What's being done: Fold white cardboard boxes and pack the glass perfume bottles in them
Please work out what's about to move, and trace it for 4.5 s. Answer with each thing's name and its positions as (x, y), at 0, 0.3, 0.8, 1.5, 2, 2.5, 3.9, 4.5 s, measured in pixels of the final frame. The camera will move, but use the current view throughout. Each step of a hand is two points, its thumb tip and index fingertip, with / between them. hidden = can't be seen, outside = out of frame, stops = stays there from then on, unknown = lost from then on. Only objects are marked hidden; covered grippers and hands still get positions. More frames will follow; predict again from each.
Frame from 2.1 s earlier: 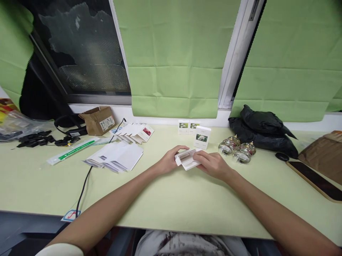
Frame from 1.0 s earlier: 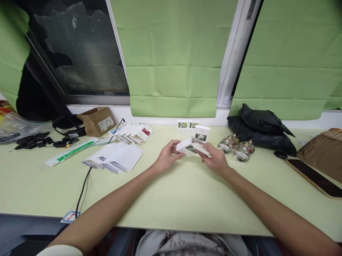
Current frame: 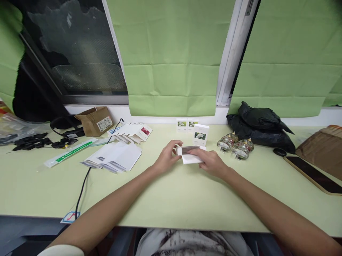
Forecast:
small white cardboard box with green picture: (190, 154) (189, 156) (187, 156) (187, 155) (185, 154) (189, 155) (170, 137) (170, 136)
left hand: (182, 155)/(183, 144) (180, 154)/(181, 147) (181, 158)/(182, 148) (181, 155)/(181, 148) (180, 155)/(180, 147) (178, 156)/(182, 147) (167, 144)/(164, 139) (166, 146)/(158, 140)
right hand: (198, 158)/(191, 155) (198, 159)/(196, 153) (210, 141)/(207, 139) (204, 153)/(200, 151) (196, 154)/(194, 148) (197, 157)/(194, 148) (208, 139)/(212, 128) (203, 141)/(204, 131)

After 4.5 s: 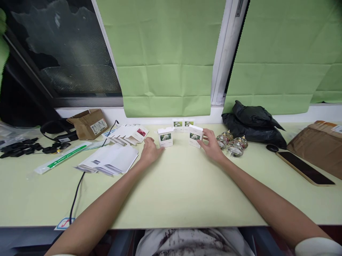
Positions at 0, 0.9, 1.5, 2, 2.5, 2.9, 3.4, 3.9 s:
small white cardboard box with green picture: (195, 137) (184, 149) (192, 141) (191, 140) (192, 138) stops
bunch of white paper sleeves: hidden hidden hidden (142, 163) (164, 177) (175, 166) (180, 162) (184, 154)
left hand: (163, 147)/(155, 141) (178, 151)/(176, 143) (156, 138)/(152, 141) (148, 150)/(143, 145) (177, 159)/(177, 159) (175, 146)/(176, 145) (173, 144)/(173, 141) (181, 150)/(178, 148)
right hand: (199, 140)/(200, 131) (193, 150)/(189, 143) (198, 142)/(202, 131) (196, 146)/(198, 135) (196, 146)/(197, 139) (197, 147)/(202, 149) (184, 158)/(182, 157) (189, 151)/(186, 148)

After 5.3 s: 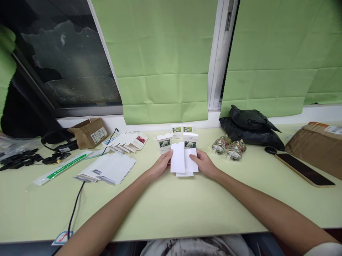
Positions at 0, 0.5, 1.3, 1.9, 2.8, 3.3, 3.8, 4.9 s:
left hand: (174, 150)/(179, 156) (173, 150)/(180, 154) (173, 150)/(180, 154) (172, 150)/(178, 154) (179, 155)/(182, 160) (180, 157)/(182, 160) (175, 151)/(177, 160) (174, 150)/(174, 159)
right hand: (190, 155)/(187, 154) (190, 155)/(187, 154) (189, 155)/(187, 154) (192, 151)/(191, 159) (190, 152)/(192, 159) (190, 152)/(192, 159) (193, 151)/(192, 148) (187, 165)/(184, 150)

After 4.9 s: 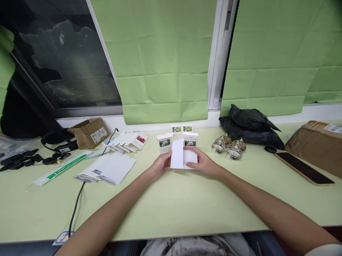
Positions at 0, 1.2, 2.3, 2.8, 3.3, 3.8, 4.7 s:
left hand: (174, 150)/(174, 158) (175, 150)/(178, 158) (180, 158)/(182, 156) stops
right hand: (187, 164)/(184, 149) (187, 161)/(185, 148) (189, 157)/(189, 140) (188, 160)/(192, 138) (189, 158)/(194, 138) (189, 158)/(188, 145) (188, 158)/(187, 149)

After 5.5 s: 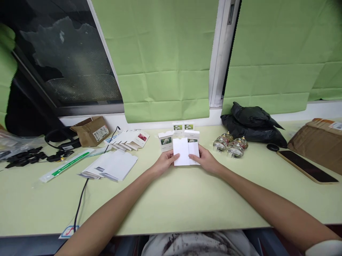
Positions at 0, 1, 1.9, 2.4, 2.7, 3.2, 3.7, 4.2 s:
bunch of white paper sleeves: (185, 152) (182, 151) (182, 151) (182, 152) (182, 151) (182, 151) (185, 153) (198, 138)
left hand: (181, 155)/(184, 154) (182, 156)/(181, 150) (184, 157)/(182, 150) (184, 156)/(184, 152) (184, 156)/(183, 152) (184, 158)/(182, 149) (187, 158)/(186, 151) (179, 150)/(179, 146)
right hand: (190, 155)/(188, 147) (192, 151)/(190, 152) (191, 152)/(192, 153) (191, 153)/(190, 153) (191, 152)/(189, 153) (191, 153)/(189, 154) (190, 154)/(190, 153) (201, 142)/(205, 141)

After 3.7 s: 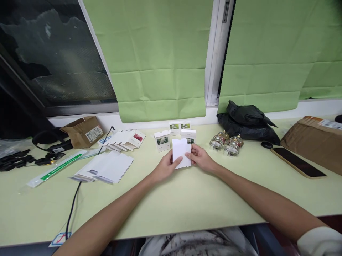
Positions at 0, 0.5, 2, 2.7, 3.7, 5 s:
small white cardboard box with green picture: (189, 137) (189, 137) (189, 156) (186, 158) stops
bunch of white paper sleeves: (182, 153) (194, 138) (193, 136) (191, 140) (189, 141) (186, 148)
left hand: (183, 158)/(183, 150) (175, 150)/(175, 146) (178, 160)/(182, 155) (180, 160)/(179, 153) (181, 160)/(179, 153) (178, 159)/(178, 153)
right hand: (186, 154)/(187, 153) (198, 141)/(201, 141) (198, 138)/(199, 137) (196, 142)/(198, 140) (195, 143)/(192, 139) (189, 152)/(189, 145)

